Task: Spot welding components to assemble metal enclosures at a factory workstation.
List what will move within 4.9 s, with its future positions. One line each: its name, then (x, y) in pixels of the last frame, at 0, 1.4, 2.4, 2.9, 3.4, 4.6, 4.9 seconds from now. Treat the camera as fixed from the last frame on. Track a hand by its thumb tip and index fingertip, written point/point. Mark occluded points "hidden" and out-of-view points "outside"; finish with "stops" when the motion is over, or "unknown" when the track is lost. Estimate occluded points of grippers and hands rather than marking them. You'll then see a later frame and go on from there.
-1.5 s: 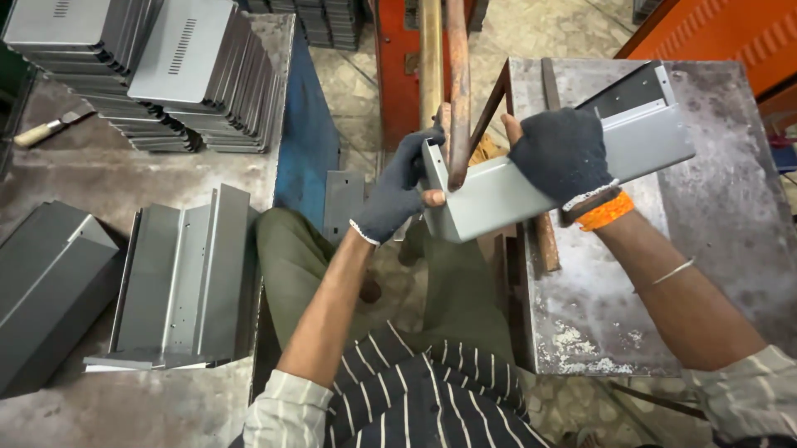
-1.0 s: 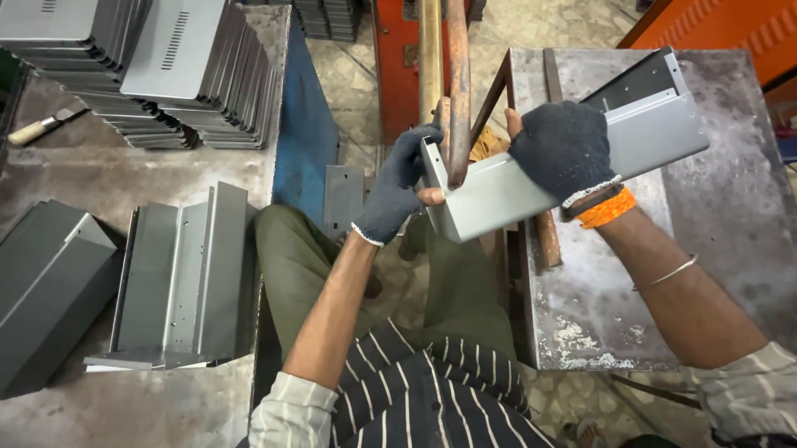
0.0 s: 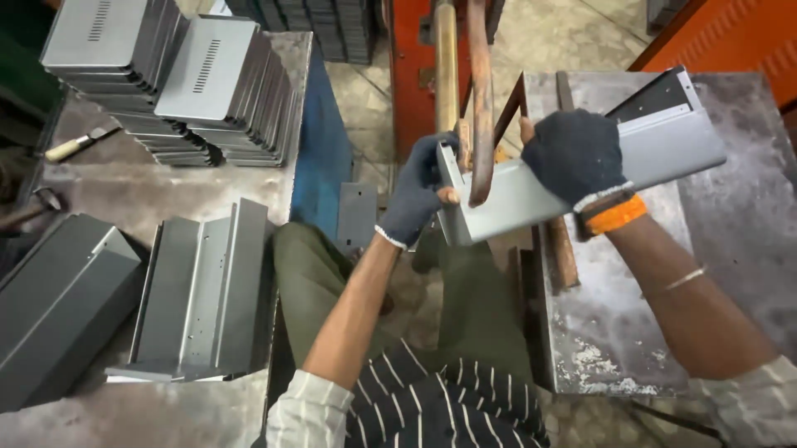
grey sheet-metal enclosure with vented end: (579, 162) (447, 275) (386, 182) (381, 153) (384, 152) (386, 138) (397, 142)
left hand: (462, 199)/(451, 141) (351, 240)/(391, 225) (430, 148)/(409, 154) (419, 130)/(398, 137) (423, 138)/(404, 144) (423, 138)/(409, 140) (431, 124)/(415, 124)
right hand: (522, 123)/(547, 149) (540, 207)/(555, 240) (489, 239)/(499, 169) (473, 220)/(496, 165) (473, 219)/(493, 167) (481, 217)/(492, 171) (532, 165)/(501, 154)

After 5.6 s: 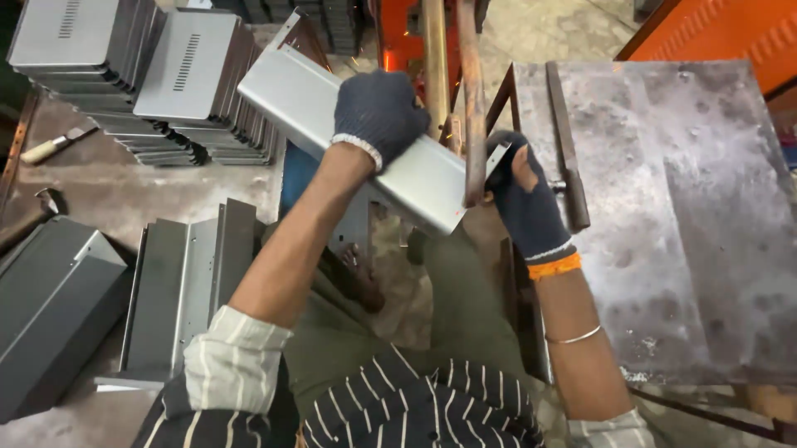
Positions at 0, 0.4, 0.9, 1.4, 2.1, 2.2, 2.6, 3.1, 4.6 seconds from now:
grey sheet-metal enclosure with vented end: (367, 131) (379, 163) (668, 339) (786, 176) (723, 199) (723, 199) (723, 199) (723, 199) hidden
grey sheet-metal enclosure body: (193, 289) (193, 289) (193, 289) (193, 289) (193, 289) (193, 289) (196, 283) (253, 231) (360, 191)
grey vented end panel: (186, 65) (186, 65) (186, 65) (186, 65) (186, 65) (186, 65) (186, 65) (186, 65) (219, 263)
left hand: (422, 110)/(404, 109) (422, 138)/(406, 139) (661, 334)/(614, 340) (607, 272)/(589, 266) (357, 212)/(354, 197) (300, 222)/(278, 204) (238, 273)/(200, 258) (239, 177)/(230, 137) (186, 276)/(229, 232)
right hand: (528, 144)/(498, 140) (518, 155)/(492, 152) outside/(782, 252) (680, 161)/(694, 147) (438, 232)/(442, 226) (390, 232)/(394, 226) (279, 265)/(262, 218) (333, 273)/(340, 217) (380, 259)/(423, 225)

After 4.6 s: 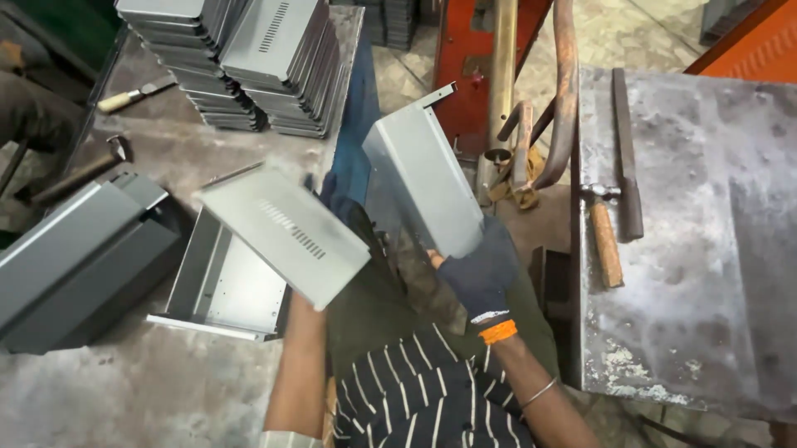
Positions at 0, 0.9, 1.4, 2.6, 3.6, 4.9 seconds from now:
grey sheet-metal enclosure body: (426, 180) (705, 129) (708, 136) (573, 159) (574, 162) (612, 122)
grey vented end panel: (284, 231) (360, 236) (393, 218) (437, 203) (434, 203) (478, 147)
left hand: (257, 239)/(298, 203) (369, 233)/(383, 232) (411, 214)/(412, 224) (420, 194)/(444, 216) (418, 194)/(442, 204) (515, 223)/(473, 145)
right hand: (432, 250)/(479, 222) (695, 167)/(779, 166) (688, 204)/(667, 162) (536, 249)/(525, 231) (542, 244)/(529, 228) (583, 170)/(573, 158)

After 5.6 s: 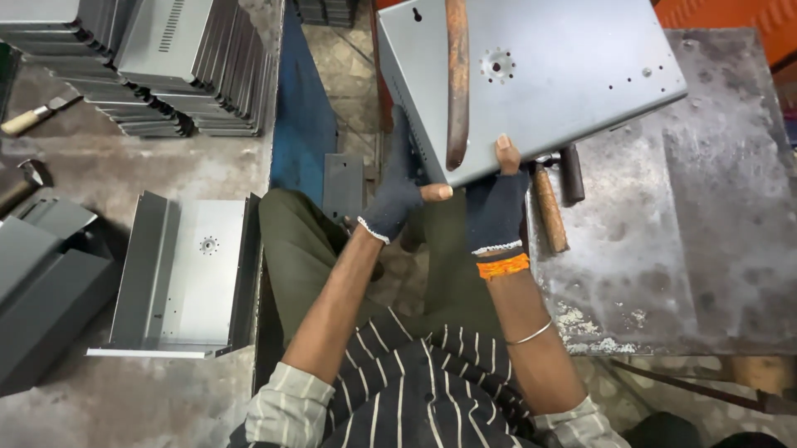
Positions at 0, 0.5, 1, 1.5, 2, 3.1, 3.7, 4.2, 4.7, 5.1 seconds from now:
grey sheet-metal enclosure body: (523, 77) (527, 69) (518, 101) (506, 96) (532, 91) (528, 86) (531, 87) (530, 74) (514, 79) (494, 78)
grey vented end panel: (405, 106) (405, 107) (427, 191) (489, 201) (499, 197) (497, 194) (504, 192) (525, 189) (499, 194) (475, 193)
left hand: (451, 194)/(399, 107) (448, 196)/(398, 108) (390, 149)/(367, 127) (393, 156)/(414, 134) (409, 153)/(427, 134) (397, 149)/(417, 125) (408, 150)/(429, 127) (454, 183)/(439, 123) (423, 183)/(403, 126) (396, 175)/(380, 135)
right hand: (508, 145)/(488, 123) (503, 146)/(490, 124) (535, 181)/(526, 163) (583, 146)/(562, 136) (602, 155)/(587, 151) (599, 143)/(584, 148) (605, 143)/(581, 134) (614, 122)/(593, 113) (599, 136)/(584, 134) (551, 128)/(529, 123)

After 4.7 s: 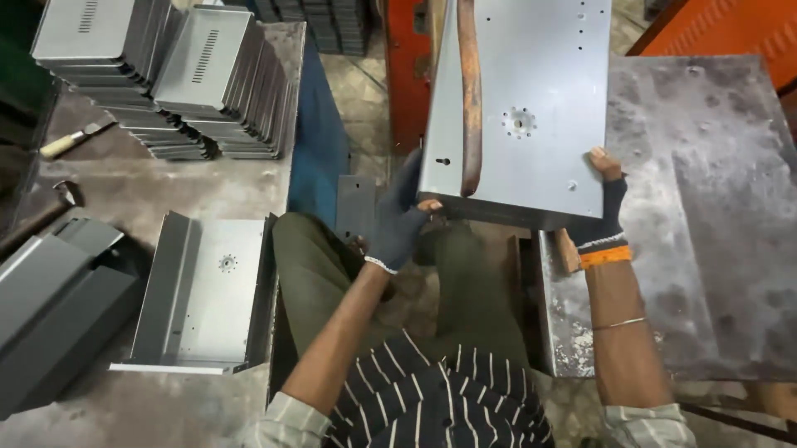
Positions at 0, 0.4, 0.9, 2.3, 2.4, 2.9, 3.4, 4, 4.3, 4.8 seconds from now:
grey sheet-metal enclosure body: (521, 106) (501, 106) (443, 95) (512, 149) (516, 146) (564, 155) (568, 166) (570, 167) (566, 169) (564, 150)
grey vented end panel: (508, 214) (485, 213) (426, 200) (423, 180) (428, 174) (439, 186) (442, 193) (444, 196) (443, 197) (439, 176)
left hand: (435, 204)/(416, 151) (409, 197)/(393, 159) (358, 181)/(346, 155) (437, 156)/(409, 124) (442, 152)/(417, 120) (446, 198)/(440, 132) (449, 201)/(444, 141) (450, 206)/(445, 142) (447, 205)/(444, 146) (447, 175)/(442, 119)
right hand: (604, 158)/(590, 156) (558, 151)/(536, 146) (511, 149)/(498, 145) (483, 131)/(491, 128) (486, 108)/(500, 124) (504, 124)/(531, 148) (510, 133)/(535, 157) (512, 135)/(537, 159) (510, 138)/(535, 162) (507, 113)/(531, 133)

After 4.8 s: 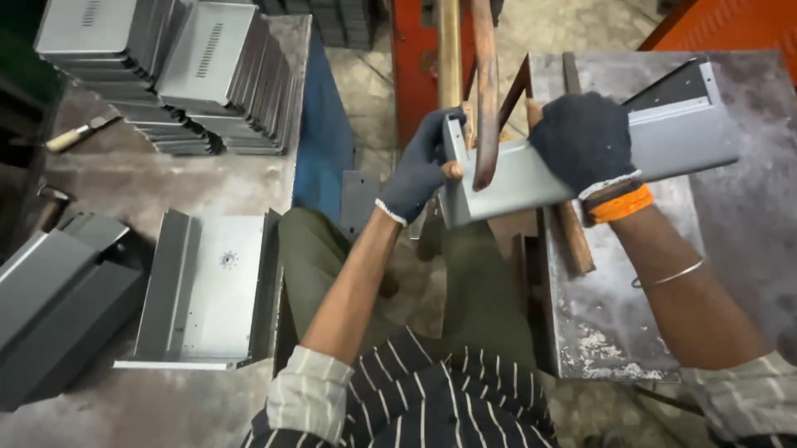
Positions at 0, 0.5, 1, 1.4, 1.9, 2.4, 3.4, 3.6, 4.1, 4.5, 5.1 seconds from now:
grey sheet-metal enclosure body: (588, 147) (582, 134) (590, 174) (470, 243) (389, 203) (366, 130) (364, 125) (363, 121) (378, 109) (380, 121) (421, 256)
grey vented end panel: (455, 172) (455, 166) (447, 201) (463, 220) (486, 245) (488, 187) (495, 167) (495, 165) (495, 157) (500, 159) (555, 267)
left hand: (465, 171)/(460, 113) (406, 125)/(461, 120) (388, 143)/(448, 132) (354, 214)/(383, 206) (436, 169)/(414, 188) (435, 112)/(411, 128) (434, 121)/(419, 124) (437, 108)/(420, 113) (445, 104)/(428, 104) (448, 109)/(431, 108) (496, 221)/(464, 241)
right hand: (528, 107)/(552, 129) (522, 106)/(545, 126) (518, 143)/(547, 166) (583, 206)/(560, 243) (521, 232)/(530, 183) (479, 198)/(498, 141) (471, 195)/(496, 143) (499, 161)/(498, 133) (508, 141)/(501, 128) (509, 158)/(497, 140) (591, 236)/(544, 194)

